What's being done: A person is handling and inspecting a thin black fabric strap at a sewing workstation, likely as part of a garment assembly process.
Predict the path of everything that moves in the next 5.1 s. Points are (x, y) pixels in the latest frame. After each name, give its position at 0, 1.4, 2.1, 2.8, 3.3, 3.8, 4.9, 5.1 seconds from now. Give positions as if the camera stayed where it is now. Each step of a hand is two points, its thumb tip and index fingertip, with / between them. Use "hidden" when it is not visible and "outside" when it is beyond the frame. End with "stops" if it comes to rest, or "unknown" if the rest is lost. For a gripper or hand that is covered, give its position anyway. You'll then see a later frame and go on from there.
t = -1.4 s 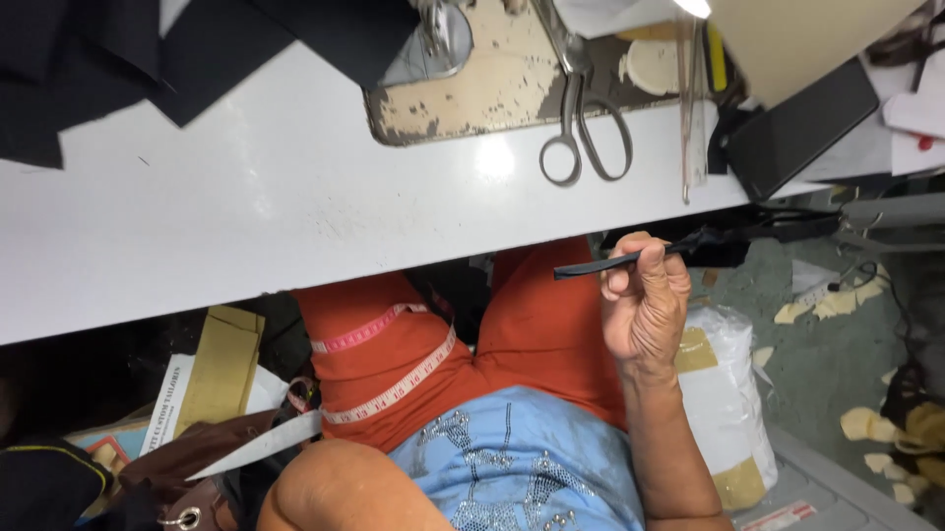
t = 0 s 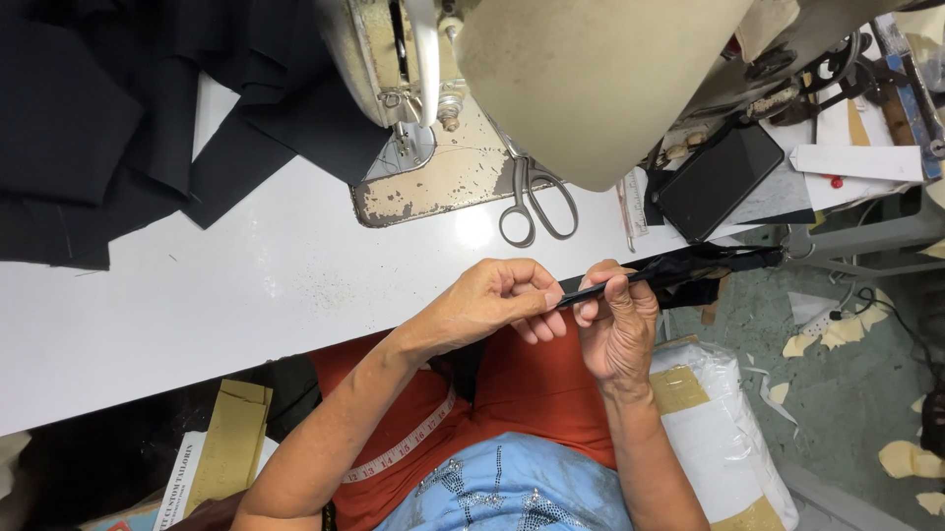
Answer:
thin black fabric strap: (638, 276) (623, 285) (584, 267) (542, 250) (521, 237) (529, 240) (506, 235) (492, 232)
left hand: (556, 302)/(569, 303) (526, 291)/(523, 301) (472, 282)/(474, 289) (481, 238)/(485, 238) (486, 239)/(501, 234) (480, 247)/(502, 232) (475, 236)/(507, 210) (478, 236)/(508, 212)
right hand: (619, 273)/(596, 279) (596, 295)/(571, 293) (605, 306)/(598, 299) (572, 263)/(570, 257) (538, 237)/(531, 234) (548, 222)/(528, 216) (513, 243)/(489, 236) (510, 239)/(495, 232)

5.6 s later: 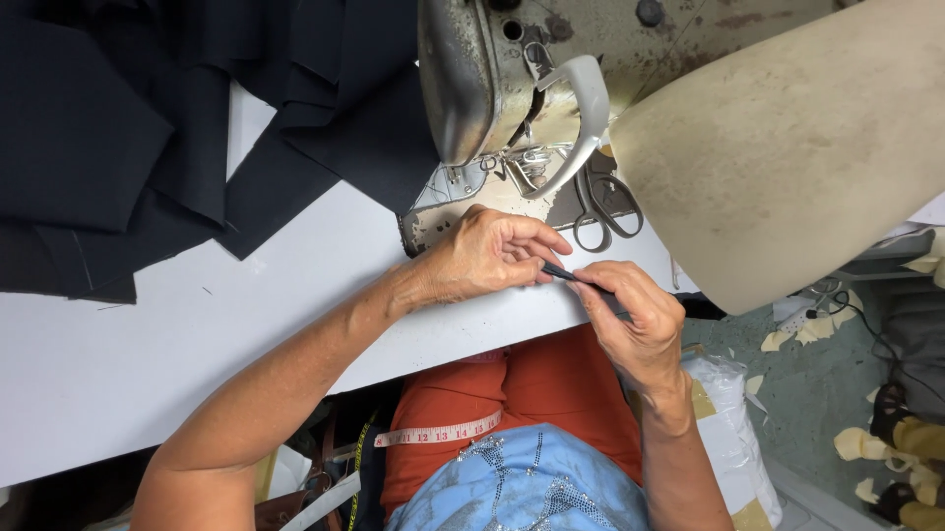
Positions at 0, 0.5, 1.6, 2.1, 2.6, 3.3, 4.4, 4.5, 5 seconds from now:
thin black fabric strap: (579, 280) (569, 289) (571, 291) (593, 306) (588, 301) (597, 306) (695, 303) stops
left hand: (538, 269)/(566, 251) (545, 280)/(560, 267) (554, 281)/(553, 287) (556, 287)/(550, 289) (542, 287)/(549, 289) (560, 292)/(559, 295) (572, 291)/(568, 293) (572, 290)/(566, 293) (574, 311)/(559, 316)
right hand: (576, 279)/(576, 274) (574, 288)/(571, 289) (582, 294)/(580, 293) (558, 296)/(559, 284) (565, 295)/(563, 289) (570, 303)/(573, 294) (762, 302)/(727, 289) (759, 296)/(727, 287) (761, 287)/(741, 283)

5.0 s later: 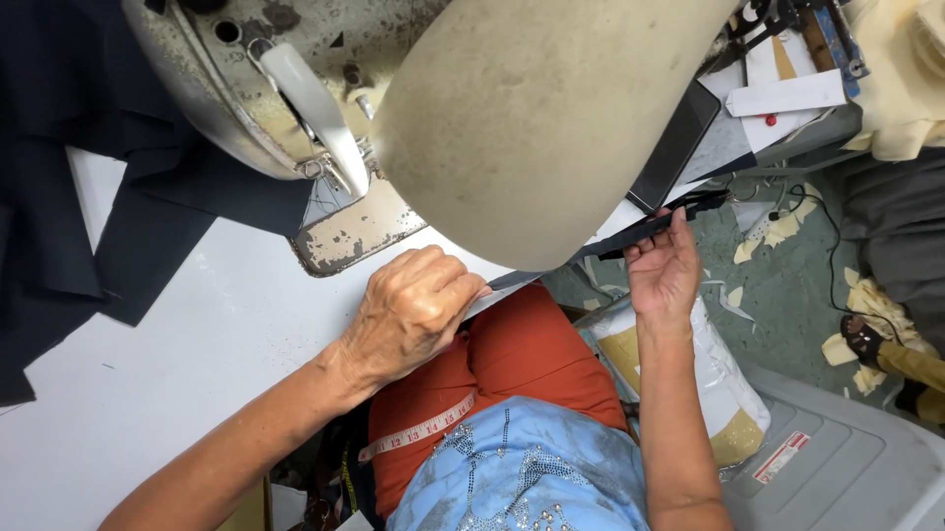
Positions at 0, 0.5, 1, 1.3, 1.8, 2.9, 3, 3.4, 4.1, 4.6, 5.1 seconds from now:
thin black fabric strap: (608, 245) (607, 244) (596, 256) (580, 284) (567, 283) (560, 295) (554, 302) (566, 283) (575, 277) (574, 258) (572, 258)
left hand: (483, 287)/(473, 295) (451, 295)/(442, 305) (434, 316)/(427, 326) (453, 338)/(445, 353) (447, 333)/(436, 348) (447, 331)/(438, 346) (448, 332)/(439, 341) (443, 328)/(443, 327) (469, 330)/(476, 309) (469, 306)/(486, 297) (468, 316)/(489, 304)
right hand: (684, 210)/(665, 211) (678, 213)/(661, 217) (652, 230)/(641, 233) (607, 264)/(587, 269) (594, 264)/(574, 265) (553, 300)/(533, 301) (539, 308)/(519, 312) (562, 278)/(546, 279) (568, 269)/(555, 271) (560, 252)/(548, 255) (559, 252)/(547, 253)

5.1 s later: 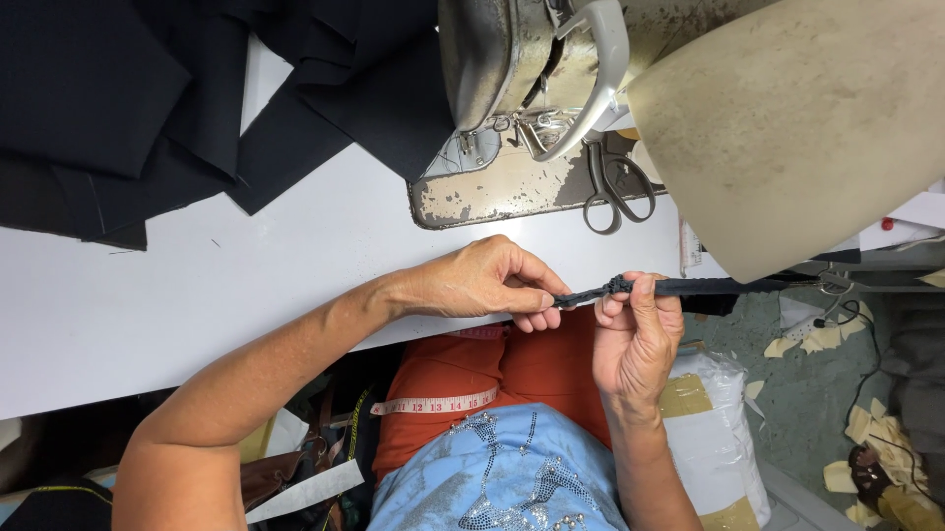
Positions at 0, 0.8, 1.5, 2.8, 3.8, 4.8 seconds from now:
thin black fabric strap: (667, 286) (664, 288) (656, 289) (631, 296) stops
left hand: (553, 307)/(571, 303) (562, 297)/(569, 290) (493, 295)/(496, 305) (510, 314)/(531, 299) (509, 315)/(529, 307) (511, 311)/(538, 311)
right hand: (650, 278)/(637, 275) (649, 279)/(633, 277) (641, 282)/(621, 283) (583, 294)/(583, 291) stops

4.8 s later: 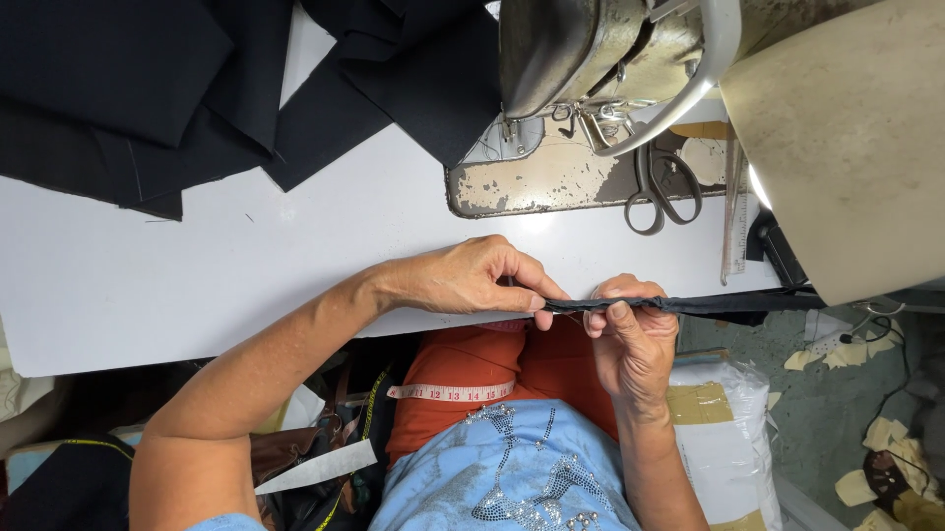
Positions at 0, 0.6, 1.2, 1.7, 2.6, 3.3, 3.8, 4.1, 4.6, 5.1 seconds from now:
thin black fabric strap: (669, 305) (671, 304) (673, 304) (698, 307) (685, 302) (668, 312) (666, 328) (632, 337) (655, 317) (655, 315)
left hand: (542, 306)/(569, 309) (552, 300)/(563, 306) (560, 304)/(566, 310) (565, 305)/(559, 298) (478, 275)/(488, 303) (505, 325)/(494, 336) (500, 340)/(491, 347) (502, 340)/(495, 348) (507, 324)/(504, 322) (514, 337)/(537, 318)
right hand: (613, 297)/(614, 295) (614, 298)/(613, 297) (616, 300)/(615, 297) (629, 308)/(615, 294) (692, 304)/(672, 342) (682, 301)/(681, 326) (691, 316)/(663, 318) (654, 323)/(623, 325) (683, 314)/(650, 291) (690, 304)/(670, 301)

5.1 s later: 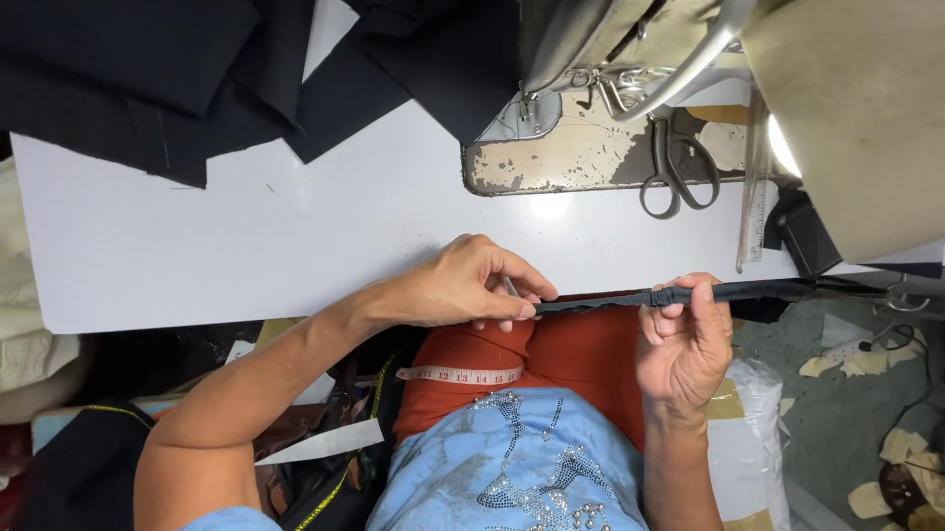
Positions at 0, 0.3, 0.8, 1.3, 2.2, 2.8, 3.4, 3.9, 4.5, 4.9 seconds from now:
thin black fabric strap: (667, 296) (666, 297) (666, 293) (669, 293) (674, 294) (668, 297) (645, 290) (627, 301) stops
left hand: (524, 313)/(548, 295) (524, 309)/(548, 298) (529, 310)/(550, 302) (554, 303)/(556, 313) (583, 304)/(575, 319) (541, 300)/(536, 310) (467, 289)/(460, 297) (475, 286)/(471, 301) (480, 298)/(475, 303) (485, 303)/(479, 285)
right hand: (703, 289)/(683, 285) (702, 288)/(682, 284) (699, 283)/(678, 280) (700, 285)/(683, 282) (699, 288)/(679, 287) (712, 293)/(669, 295) (705, 282)/(665, 282) (662, 293)/(628, 288) (663, 302)/(639, 300) (679, 291)/(660, 295)

